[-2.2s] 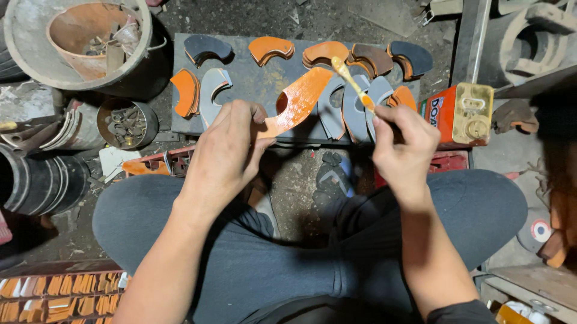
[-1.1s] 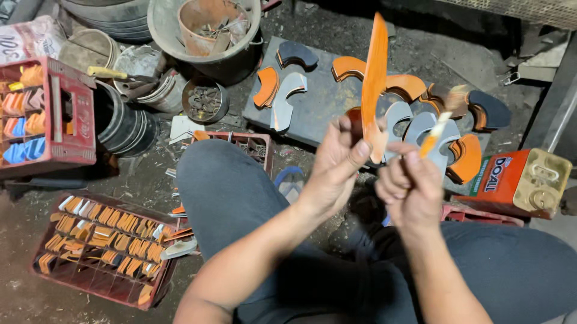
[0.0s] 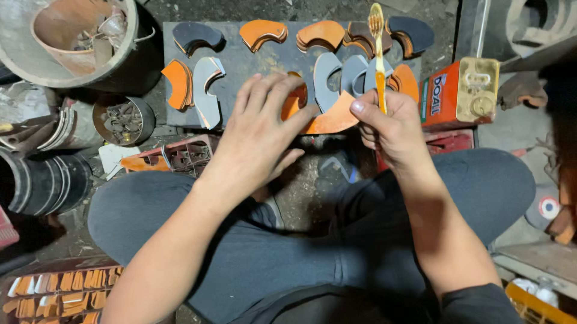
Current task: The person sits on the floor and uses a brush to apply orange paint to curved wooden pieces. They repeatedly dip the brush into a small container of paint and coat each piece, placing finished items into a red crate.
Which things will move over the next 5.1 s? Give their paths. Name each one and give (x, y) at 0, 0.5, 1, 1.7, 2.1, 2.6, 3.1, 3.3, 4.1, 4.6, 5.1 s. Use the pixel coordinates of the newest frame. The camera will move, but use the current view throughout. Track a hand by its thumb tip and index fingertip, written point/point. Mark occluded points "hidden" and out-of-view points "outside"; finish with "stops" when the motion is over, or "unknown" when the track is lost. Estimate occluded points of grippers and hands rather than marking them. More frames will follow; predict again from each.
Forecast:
yellow and orange toothbrush: (380, 70) (379, 72) (392, 55) (324, 106) (333, 98) (318, 117) (339, 100) (342, 94) (336, 99) (337, 96) (345, 89)
long curved orange piece: (323, 122) (320, 126) (312, 116) (290, 91) (293, 93) (291, 91) (293, 97) (290, 98) (290, 97) (293, 106) (300, 113)
left hand: (298, 156)/(314, 107) (293, 144)/(304, 112) (275, 132)/(292, 105) (269, 119)/(269, 89) (263, 124)/(269, 92) (254, 126)/(265, 91) (254, 125)/(268, 95) (253, 125)/(265, 105) (254, 121)/(264, 105) (257, 126)/(270, 105) (260, 130)/(274, 113)
right hand: (358, 105)/(361, 114) (356, 106)/(358, 115) (378, 90)/(366, 91) (337, 120)/(340, 118) (339, 119)/(344, 122) (339, 123)/(344, 126) (348, 116)/(354, 123) (349, 113)/(356, 121) (352, 108)/(359, 113) (349, 110)/(357, 115) (354, 102)/(364, 112)

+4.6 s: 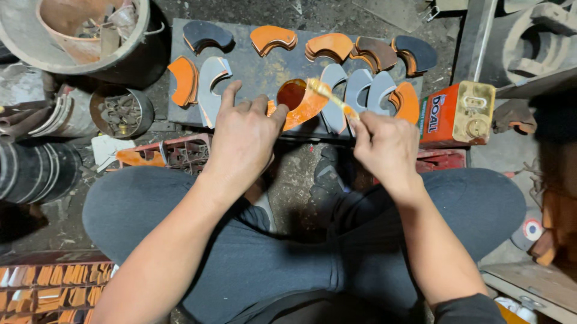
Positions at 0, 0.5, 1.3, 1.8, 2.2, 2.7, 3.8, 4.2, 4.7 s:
yellow and orange toothbrush: (343, 106) (352, 101) (344, 112) (360, 102) (354, 107) (386, 84) (360, 88) (317, 100) (310, 102)
long curved orange piece: (301, 112) (307, 120) (306, 114) (302, 109) (293, 104) (308, 91) (293, 124) (246, 131) (239, 129)
left hand: (263, 129)/(279, 110) (266, 133)/(281, 118) (269, 127)/(282, 108) (264, 126)/(278, 104) (254, 124)/(271, 100) (291, 129)/(292, 104) (274, 130)/(305, 123) (232, 145)/(255, 125) (226, 148)/(254, 130)
right hand: (354, 121)/(362, 127) (360, 114)/(369, 124) (353, 128)/(360, 133) (365, 118)/(369, 123) (362, 120)/(370, 126) (388, 102)/(392, 105) (365, 106)/(369, 112) (327, 108)/(332, 99) (321, 109)/(321, 105)

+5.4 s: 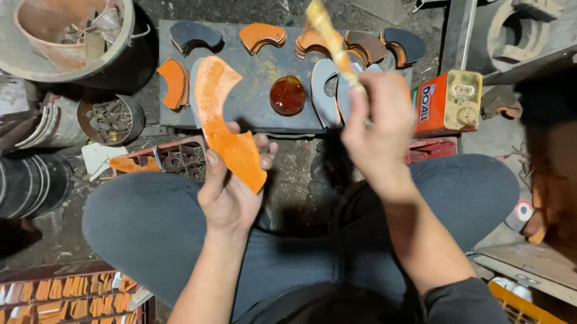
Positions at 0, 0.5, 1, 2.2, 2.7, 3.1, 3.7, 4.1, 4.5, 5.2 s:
yellow and orange toothbrush: (343, 61) (330, 69) (330, 70) (318, 122) (311, 121) (310, 122) (316, 115) (317, 114) (329, 105) (327, 106)
long curved orange piece: (221, 133) (235, 137) (240, 135) (257, 138) (262, 140) (261, 139) (258, 138) stops
left hand: (210, 158)/(235, 130) (224, 157)/(250, 131) (232, 156)/(255, 132) (240, 149)/(271, 135) (246, 152)/(276, 137) (243, 151)/(274, 136) stops
right hand: (359, 100)/(362, 91) (346, 102)/(347, 94) (342, 101)/(343, 96) (336, 134)/(338, 125) (336, 135)/(336, 127) (338, 135)/(338, 127) (339, 127)/(340, 120) (343, 128)/(343, 123) (347, 122)/(349, 116) (347, 122)/(350, 119)

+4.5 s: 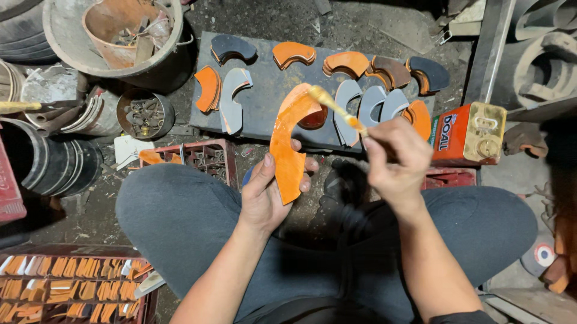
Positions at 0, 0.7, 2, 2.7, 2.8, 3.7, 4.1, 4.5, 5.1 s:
yellow and orange toothbrush: (352, 121) (350, 122) (352, 120) (336, 132) (346, 125) (374, 103) (452, 77) (456, 79) (316, 134)
long curved orange piece: (282, 144) (279, 143) (291, 147) (288, 146) (289, 146) (290, 146) (292, 122) (191, 153) (116, 234)
left hand: (266, 154)/(298, 147) (262, 154)/(294, 145) (274, 156)/(307, 151) (272, 158)/(306, 153) (272, 160)/(305, 153) (271, 161)/(305, 155) (292, 172)/(288, 142) (197, 183)/(55, 121) (115, 260)/(36, 230)
right hand: (367, 139)/(370, 133) (366, 139)/(370, 136) (367, 136)/(370, 132) (359, 147)/(362, 147) (365, 141)/(368, 140) (392, 125)/(394, 126) (458, 117)/(460, 113) (459, 118)/(467, 111) (415, 92)/(420, 91)

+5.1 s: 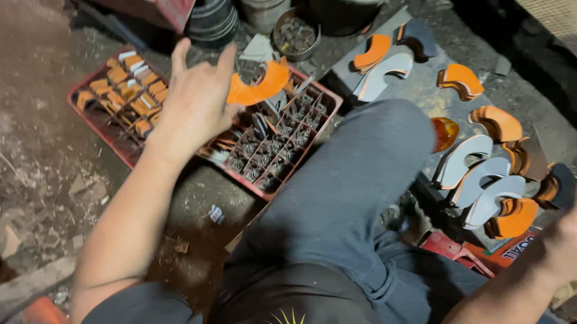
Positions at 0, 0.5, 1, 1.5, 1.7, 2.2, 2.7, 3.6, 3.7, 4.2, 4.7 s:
yellow and orange toothbrush: (475, 144) (323, 78) (324, 80) (328, 83) (328, 83) (327, 84) stops
long curved orange piece: (258, 92) (244, 141) (253, 137) (256, 139) (256, 138) (256, 137) (252, 132) hidden hidden hidden hidden
left hand: (236, 109)/(228, 40) (226, 148)/(229, 109) (241, 141)/(242, 109) (248, 137)/(249, 99) (248, 139)/(247, 97) (251, 142)/(244, 101) (251, 135)/(244, 92) (258, 139)/(247, 94) (259, 140)/(247, 93) (256, 140)/(247, 99) (253, 135)/(263, 112)
right hand: (551, 189)/(554, 191) (347, 98)/(350, 93) (345, 99)/(351, 96) (349, 103)/(356, 102) (347, 102)/(355, 102) (347, 103)/(354, 102) (346, 103)/(351, 101) stops

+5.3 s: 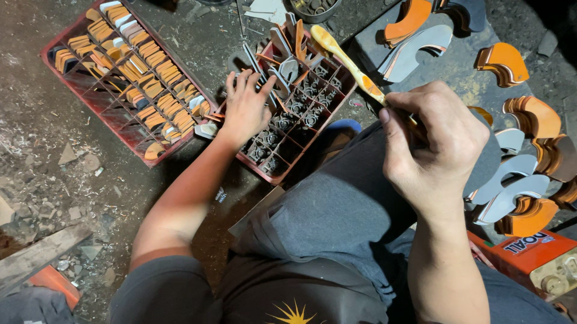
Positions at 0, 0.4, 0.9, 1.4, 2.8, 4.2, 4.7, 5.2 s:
yellow and orange toothbrush: (365, 83) (422, 80) outside outside (572, 170) (538, 168) (540, 170) (543, 169)
bunch of curved grey pieces: (410, 48) (410, 48) (410, 48) (410, 48) (417, 40) (506, 105) stops
left hand: (264, 110)/(272, 76) (227, 88)/(202, 36) (507, 214)/outside (553, 158)/outside (418, 63)/(415, 28) (500, 155)/(491, 120) (509, 156)/(504, 120) (507, 154)/(505, 122)
right hand: (390, 111)/(395, 106) (447, 117)/(456, 112) outside outside (556, 200)/(540, 195) (479, 169)/(508, 154) (486, 172)/(509, 155) (489, 174)/(512, 158)

